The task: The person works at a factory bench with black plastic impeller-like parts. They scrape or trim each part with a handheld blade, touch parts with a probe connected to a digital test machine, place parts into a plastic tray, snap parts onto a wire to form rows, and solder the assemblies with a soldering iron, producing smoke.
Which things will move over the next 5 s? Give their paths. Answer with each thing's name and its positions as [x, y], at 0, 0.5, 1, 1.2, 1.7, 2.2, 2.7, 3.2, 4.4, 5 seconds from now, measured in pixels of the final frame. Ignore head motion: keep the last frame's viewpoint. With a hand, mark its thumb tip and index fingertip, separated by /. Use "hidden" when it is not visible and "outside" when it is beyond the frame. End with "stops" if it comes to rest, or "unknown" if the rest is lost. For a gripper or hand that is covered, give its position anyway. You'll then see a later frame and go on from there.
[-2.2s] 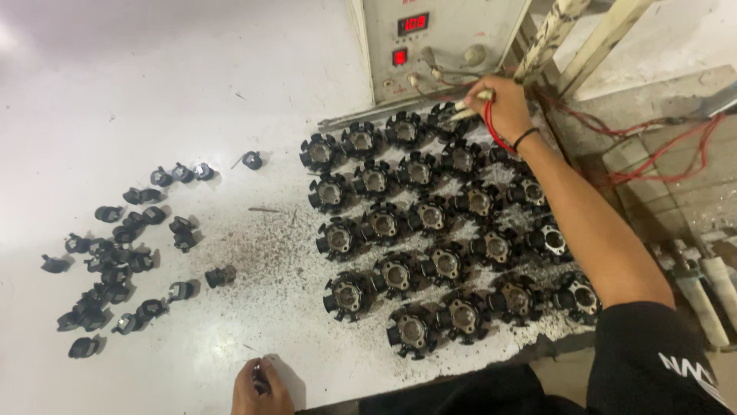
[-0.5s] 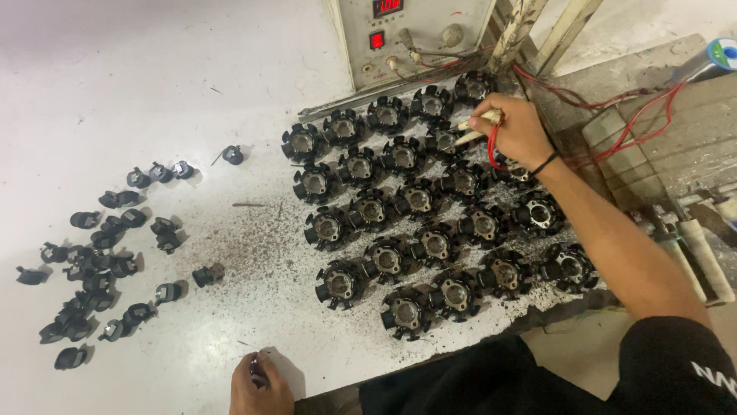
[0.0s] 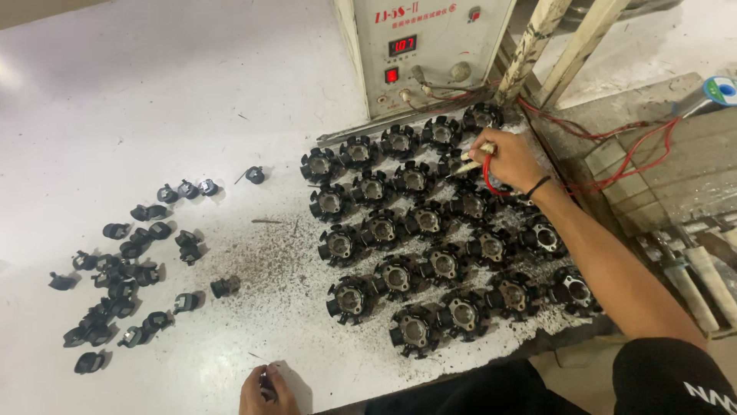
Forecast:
white test probe pair with red leads: [477, 157] [511, 195] [497, 196] [519, 233] [519, 243] [552, 294] [545, 292] [503, 311] [498, 309] [496, 310]
right hand: [470, 153]/[476, 149] [499, 191]/[504, 187] [488, 192]/[494, 189] [507, 232]/[511, 227] [511, 237]/[516, 234] [541, 288]/[545, 284] [534, 289]/[536, 282] [491, 311]/[492, 303] [486, 307]/[488, 301] [484, 308]/[486, 302]

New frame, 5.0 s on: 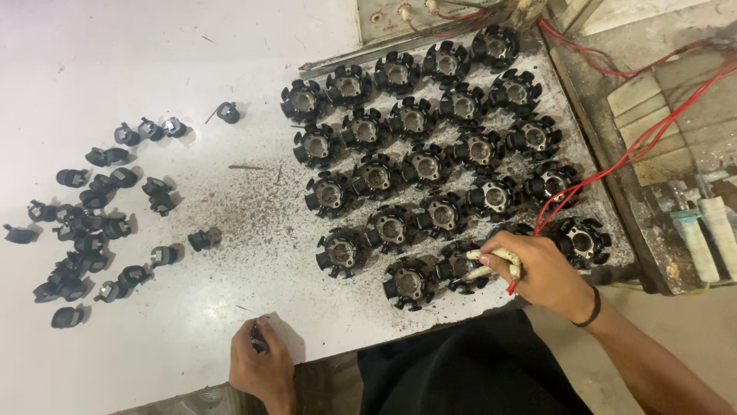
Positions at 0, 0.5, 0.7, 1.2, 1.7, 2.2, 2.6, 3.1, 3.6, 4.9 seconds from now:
white test probe pair with red leads: [494, 262] [477, 211] [475, 209] [475, 202] [454, 156] [464, 114] [438, 107] [442, 60] [420, 59] [372, 82]
right hand: [482, 260]/[484, 254] [467, 208]/[471, 201] [464, 206]/[467, 199] [467, 200]/[469, 193] [445, 155]/[449, 147] [450, 119]/[452, 114] [431, 104]/[435, 99] [431, 60]/[435, 55] [416, 57]/[421, 52] [366, 85]/[370, 80]

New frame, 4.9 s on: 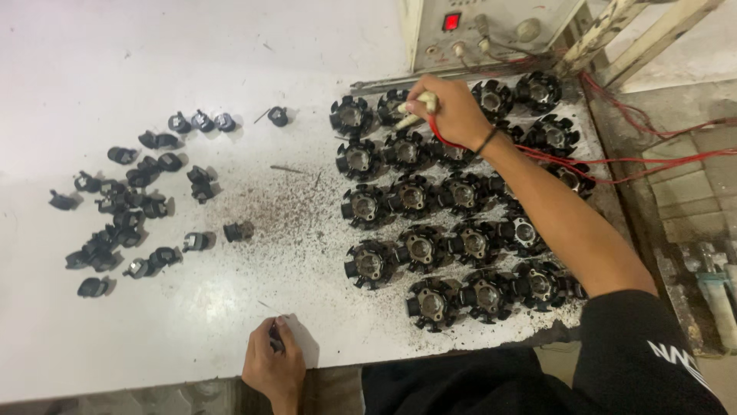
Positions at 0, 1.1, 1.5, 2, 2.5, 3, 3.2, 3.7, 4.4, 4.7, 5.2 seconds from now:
white test probe pair with red leads: [418, 107] [450, 183] [431, 187] [460, 246] [443, 244] [447, 192] [435, 186] [433, 186] [463, 304] [463, 301] [436, 270]
right hand: [411, 109]/[416, 105] [440, 181]/[442, 175] [424, 183]/[428, 176] [446, 245]/[449, 236] [435, 241]/[439, 234] [439, 190]/[441, 183] [426, 183]/[430, 176] [422, 183]/[427, 176] [454, 305]/[456, 296] [452, 300]/[454, 294] [424, 271]/[424, 258]

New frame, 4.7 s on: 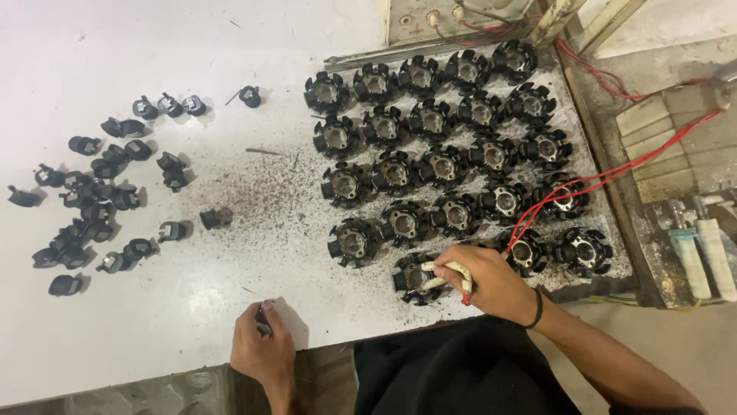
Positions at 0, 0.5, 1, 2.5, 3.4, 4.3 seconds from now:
white test probe pair with red leads: [448, 273] [419, 243] [373, 232] [362, 176] [357, 122] [353, 71]
right hand: [437, 273]/[440, 267] [408, 245]/[407, 232] [365, 231]/[370, 224] [355, 171]/[361, 166] [350, 119]/[354, 113] [345, 70]/[349, 66]

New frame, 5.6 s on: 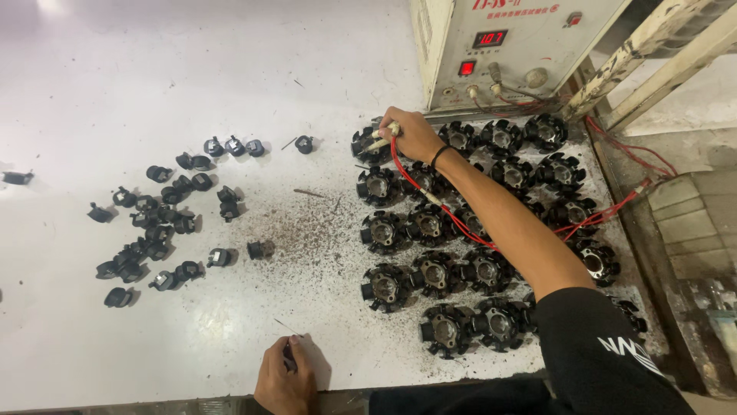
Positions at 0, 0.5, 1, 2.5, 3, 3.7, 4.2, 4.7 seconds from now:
white test probe pair with red leads: [385, 136] [482, 157] hidden hidden hidden hidden hidden hidden
thin metal wire: [282, 325] [276, 316] hidden [299, 282] [298, 295] [296, 290] [291, 283] [283, 300]
small black plastic cap: [254, 148] [254, 148] [254, 148] [254, 148] [210, 164] hidden hidden hidden
small black plastic cap: [234, 146] [234, 146] [234, 146] [234, 146] [190, 160] hidden hidden hidden
left hand: [293, 338]/[288, 340] [282, 330]/[277, 329] [276, 313]/[272, 312] [279, 356]/[274, 343] [281, 356]/[277, 340] [279, 352]/[275, 337] [272, 346]/[270, 331] [232, 373]/[215, 378]
right hand: [379, 133]/[383, 128] [478, 162]/[485, 148] outside [266, 233]/[252, 173] [193, 190]/[183, 151] [210, 262]/[193, 202] [261, 223]/[242, 204] [359, 137]/[364, 107]

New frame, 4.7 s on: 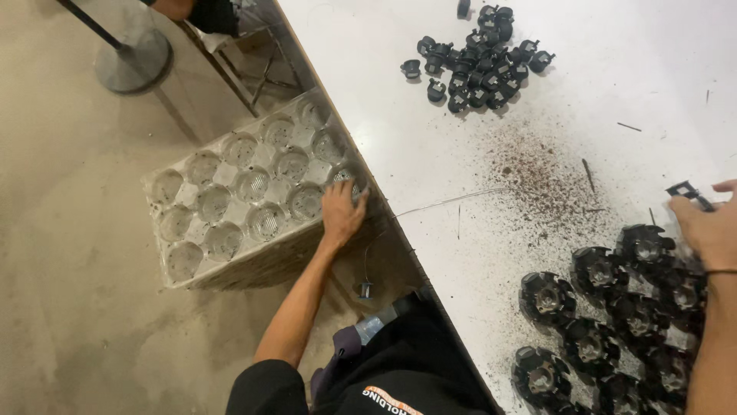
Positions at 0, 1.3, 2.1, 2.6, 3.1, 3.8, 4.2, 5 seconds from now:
clear plastic tray: [253, 190] [457, 237] [428, 195] [502, 209] stops
black impeller-like part: [693, 201] [658, 236] [663, 157] [684, 95] stops
black impeller-like part: [645, 249] [623, 245] [584, 178] [634, 137] stops
black impeller-like part: [547, 300] hidden hidden [591, 227] [514, 131] [550, 117] stops
black impeller-like part: [728, 266] [728, 266] [728, 266] [728, 266] [720, 271] [650, 299] [626, 204] [584, 168]
black impeller-like part: [684, 293] [684, 293] [684, 293] [684, 293] [684, 293] [628, 299] [606, 209] [604, 223]
black impeller-like part: [643, 316] [643, 316] [643, 316] [643, 316] [643, 316] [623, 306] [605, 216] [525, 198]
black impeller-like part: [590, 345] [590, 345] [590, 345] [590, 345] [590, 345] [590, 345] [587, 353] [559, 319]
left hand: [372, 190]/[358, 178] [537, 381]/[565, 365] [523, 321]/[537, 309] [575, 236]/[569, 231] [530, 161]/[502, 133] [593, 165]/[588, 137] [549, 361]/[575, 348] [520, 339]/[553, 308]
right hand: [671, 194]/[715, 183] [594, 249]/[641, 242] [549, 198]/[604, 170] [652, 184]/[645, 180] [677, 269]/[703, 279] [590, 307]/[627, 306] [580, 224]/[618, 212] [702, 265]/[711, 263]

